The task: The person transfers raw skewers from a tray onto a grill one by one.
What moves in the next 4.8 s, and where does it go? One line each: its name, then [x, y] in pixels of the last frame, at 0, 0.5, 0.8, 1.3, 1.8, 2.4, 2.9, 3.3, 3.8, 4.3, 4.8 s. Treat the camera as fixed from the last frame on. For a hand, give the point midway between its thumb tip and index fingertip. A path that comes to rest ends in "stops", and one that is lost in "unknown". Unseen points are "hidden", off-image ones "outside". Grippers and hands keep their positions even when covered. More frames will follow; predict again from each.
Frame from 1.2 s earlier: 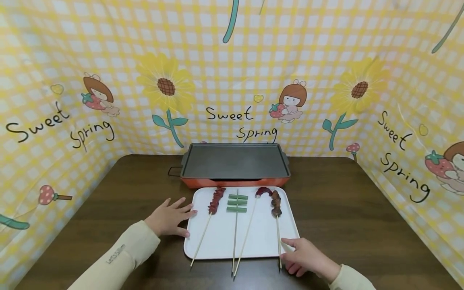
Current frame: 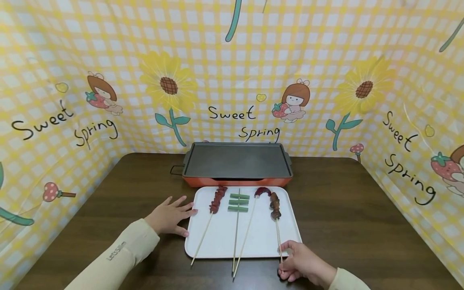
brown meat skewer: [276, 210] [273, 206] [271, 198] [273, 189] [276, 170] [270, 157] [273, 155] [278, 156] stops
right hand: [270, 258] [270, 261] [271, 254] [272, 243] [270, 220] [261, 197] [263, 186] [267, 183] stops

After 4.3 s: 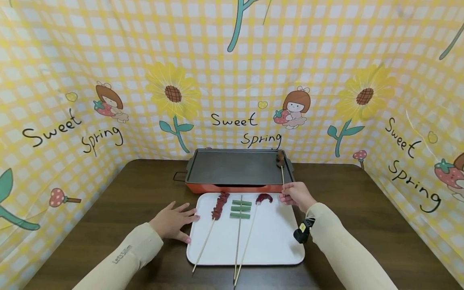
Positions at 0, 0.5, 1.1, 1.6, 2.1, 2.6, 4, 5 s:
right hand: [273, 189] [271, 190] [263, 219] [247, 250] [236, 277] [230, 278] [221, 276] [234, 280]

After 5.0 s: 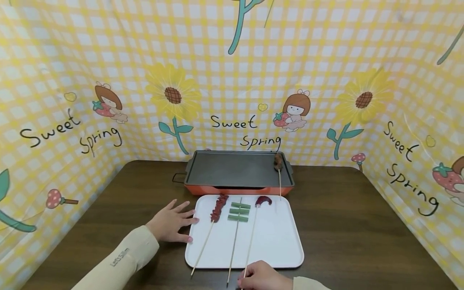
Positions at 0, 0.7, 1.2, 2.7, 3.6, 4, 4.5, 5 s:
curved dark red tentacle skewer: [262, 199] [256, 193] hidden [256, 139] [254, 144] [256, 149] [257, 153] [259, 155]

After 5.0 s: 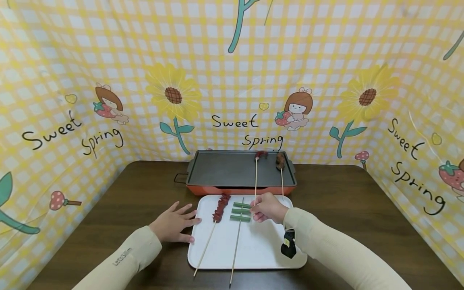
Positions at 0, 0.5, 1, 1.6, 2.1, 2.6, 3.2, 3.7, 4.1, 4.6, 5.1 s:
green bean skewer: [241, 212] [241, 212] [241, 212] [241, 212] [241, 212] [242, 211] [242, 212] [239, 214] [234, 212] [235, 203] [238, 193]
right hand: [242, 208] [241, 207] [233, 216] [229, 272] [225, 285] [218, 276] [224, 265] [225, 270] [224, 277] [224, 268] [227, 255]

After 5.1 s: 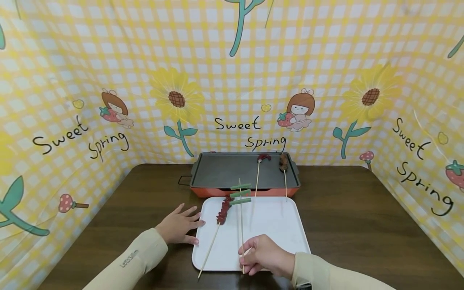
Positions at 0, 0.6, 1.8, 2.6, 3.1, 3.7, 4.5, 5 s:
green bean skewer: [241, 194] [242, 177] [239, 154] [241, 159] [241, 163] stops
right hand: [231, 256] [229, 230] [226, 193] [228, 193] [229, 194] [227, 194] [224, 199] [225, 217]

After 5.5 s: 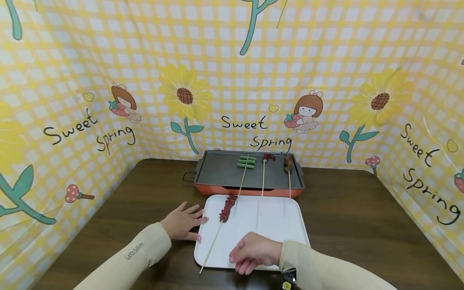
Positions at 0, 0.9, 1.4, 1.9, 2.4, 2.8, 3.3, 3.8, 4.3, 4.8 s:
red meat skewer: [226, 211] [226, 211] [226, 211] [226, 210] [228, 211] [214, 212] [214, 211] [216, 204] [215, 191] [219, 179]
right hand: [222, 259] [190, 280] [184, 276] [185, 271] [194, 264] [192, 272] [197, 273] [202, 271] [205, 253] [207, 232]

